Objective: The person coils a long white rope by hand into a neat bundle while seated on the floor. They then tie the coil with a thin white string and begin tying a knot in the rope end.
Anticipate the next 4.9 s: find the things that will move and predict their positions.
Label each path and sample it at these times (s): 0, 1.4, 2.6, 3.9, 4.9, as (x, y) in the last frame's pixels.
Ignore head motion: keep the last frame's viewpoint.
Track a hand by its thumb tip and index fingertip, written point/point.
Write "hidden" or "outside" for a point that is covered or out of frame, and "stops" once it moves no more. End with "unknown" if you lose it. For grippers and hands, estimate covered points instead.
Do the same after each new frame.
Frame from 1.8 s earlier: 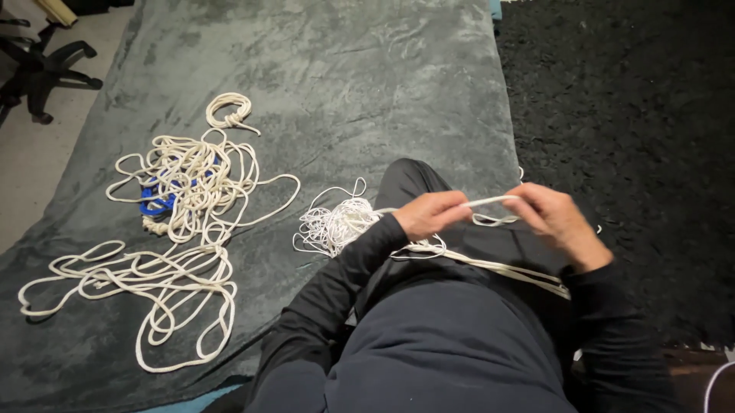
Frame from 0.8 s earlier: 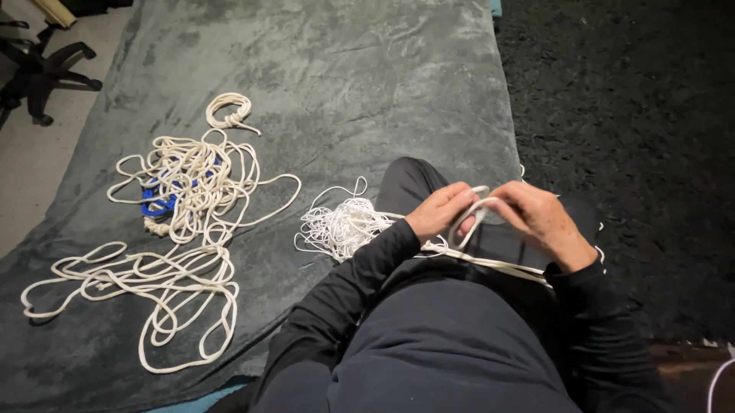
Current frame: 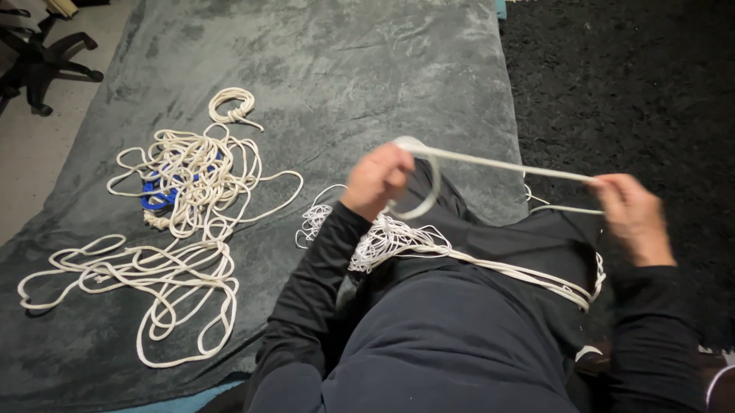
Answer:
long white rope: (427, 172) (401, 163) (454, 200) (463, 213) (467, 214)
left hand: (401, 151)/(410, 166) (377, 150)/(385, 149) (444, 184)/(452, 189) (461, 211)/(462, 219) (478, 206)/(482, 219)
right hand: (598, 185)/(593, 184) (576, 176)/(570, 173) (512, 192)/(507, 190) (514, 192)/(508, 192) (496, 202)/(489, 201)

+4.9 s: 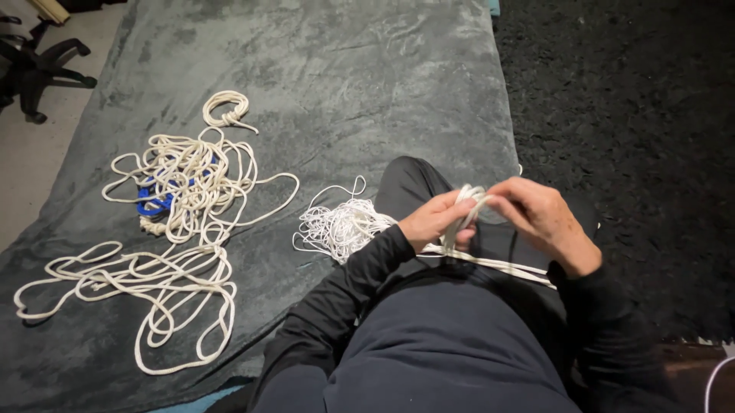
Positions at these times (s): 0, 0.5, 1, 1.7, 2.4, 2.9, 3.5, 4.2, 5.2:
long white rope: (463, 212) (438, 193) (373, 156) (458, 215) (319, 143) (450, 203) (320, 142) (454, 209) (324, 159)
left hand: (475, 204)/(478, 217) (435, 171)/(437, 179) (373, 127)/(379, 142) (475, 208)/(472, 223) (347, 129)/(351, 144) (460, 176)/(464, 207) (303, 124)/(314, 143) (456, 187)/(465, 205) (298, 130)/(311, 144)
right hand: (492, 199)/(485, 198) (511, 175)/(508, 176) (663, 153)/(669, 160) (479, 206)/(479, 208) (688, 154)/(688, 158) (478, 184)/(480, 187) (669, 171)/(658, 174) (476, 179)/(475, 181) (677, 164)/(680, 172)

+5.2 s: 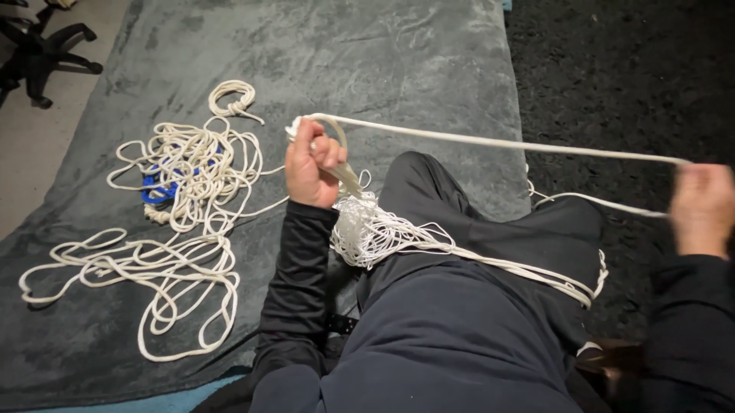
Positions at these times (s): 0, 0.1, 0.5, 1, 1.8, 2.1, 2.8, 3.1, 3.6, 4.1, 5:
long white rope: (331, 149) (348, 151) (465, 201) (407, 185) (416, 162) (453, 200) (342, 141) (391, 159) (454, 204) (392, 168) (442, 191)
left hand: (306, 119)/(319, 133) (342, 124)/(350, 134) (478, 193)/(479, 208) (404, 173)/(401, 177) (442, 150)/(447, 174) (461, 163)/(475, 194) (337, 133)/(346, 139) (397, 132)/(403, 139) (456, 165)/(479, 198) (374, 139)/(387, 158) (465, 168)/(470, 184)
right hand: (688, 165)/(691, 173) (604, 187)/(609, 190) (489, 196)/(484, 193) (554, 175)/(548, 178) (499, 224)/(495, 222) (500, 157)/(492, 157) (675, 166)/(669, 167) (563, 206)/(557, 206) (490, 159)/(481, 158) (609, 174)/(599, 174) (478, 189)/(467, 188)

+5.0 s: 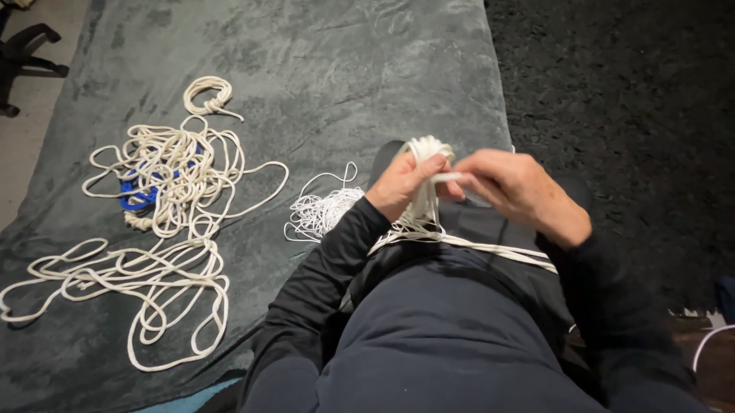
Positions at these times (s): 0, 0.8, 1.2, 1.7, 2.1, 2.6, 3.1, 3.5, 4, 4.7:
long white rope: (426, 181) (330, 147) (378, 144) (444, 203) (391, 174) (364, 148) (443, 198) (401, 181) (359, 154) (438, 206)
left hand: (448, 156)/(454, 172) (303, 117)/(320, 131) (406, 137)/(412, 156) (463, 190)/(452, 197) (381, 147)/(389, 161) (367, 109)/(370, 126) (459, 175)/(456, 183) (394, 154)/(399, 167) (361, 115)/(364, 131) (463, 208)/(453, 207)
right hand: (461, 178)/(451, 177) (653, 146)/(644, 146) (499, 216)/(498, 213) (468, 177)/(464, 176) (546, 168)/(539, 171) (536, 204)/(539, 209) (464, 156)/(466, 161) (536, 171)/(532, 177) (537, 203)/(537, 209) (455, 189)/(470, 190)

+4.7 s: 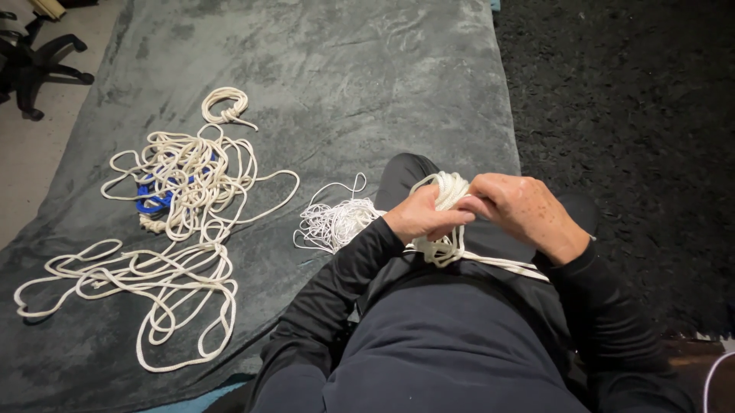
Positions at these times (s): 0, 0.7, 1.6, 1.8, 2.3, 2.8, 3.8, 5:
long white rope: (446, 216) (317, 147) (446, 215) (438, 209) (346, 155) (411, 166) (385, 160) (443, 204)
left hand: (470, 219)/(461, 217) (318, 123)/(323, 135) (472, 208)/(459, 210) (464, 200)/(454, 213) (338, 127)/(345, 138) (426, 144)/(431, 157) (386, 137)/(390, 148) (460, 176)/(452, 191)
right hand: (463, 200)/(478, 201) (639, 198)/(640, 207) (468, 184)/(476, 188) (477, 181)/(482, 187) (648, 212)/(642, 217) (489, 234)/(497, 238) (614, 210)/(605, 213) (474, 162)/(471, 167)

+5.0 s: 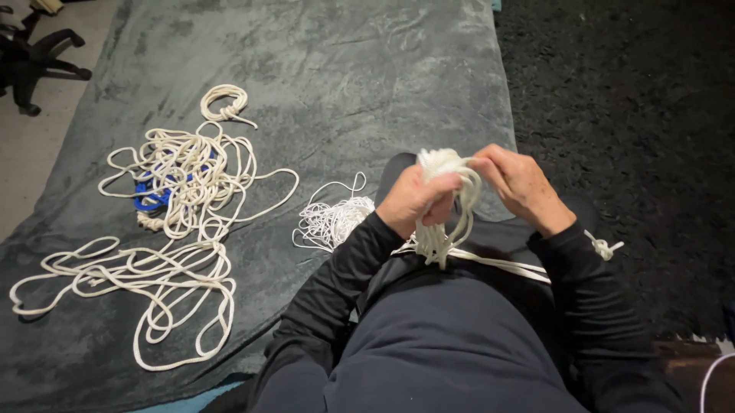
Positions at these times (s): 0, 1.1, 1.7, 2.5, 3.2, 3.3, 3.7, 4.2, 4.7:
long white rope: (444, 203) (444, 201) (450, 213) (386, 169) (445, 207) (445, 206) (414, 190) (378, 157) (448, 208)
left hand: (461, 176)/(453, 190) (465, 179)/(466, 190) (473, 210)/(461, 216) (391, 120)/(388, 124) (474, 214)/(466, 201) (472, 212)/(462, 202) (422, 163)/(418, 168) (377, 116)/(380, 123) (464, 177)/(468, 190)
right hand: (475, 161)/(472, 167) (466, 195)/(470, 196) (477, 172)/(479, 172) (550, 221)/(552, 230) (465, 192)/(476, 194) (465, 192)/(477, 194) (555, 184)/(545, 187) (555, 216)/(554, 223) (475, 196)/(478, 197)

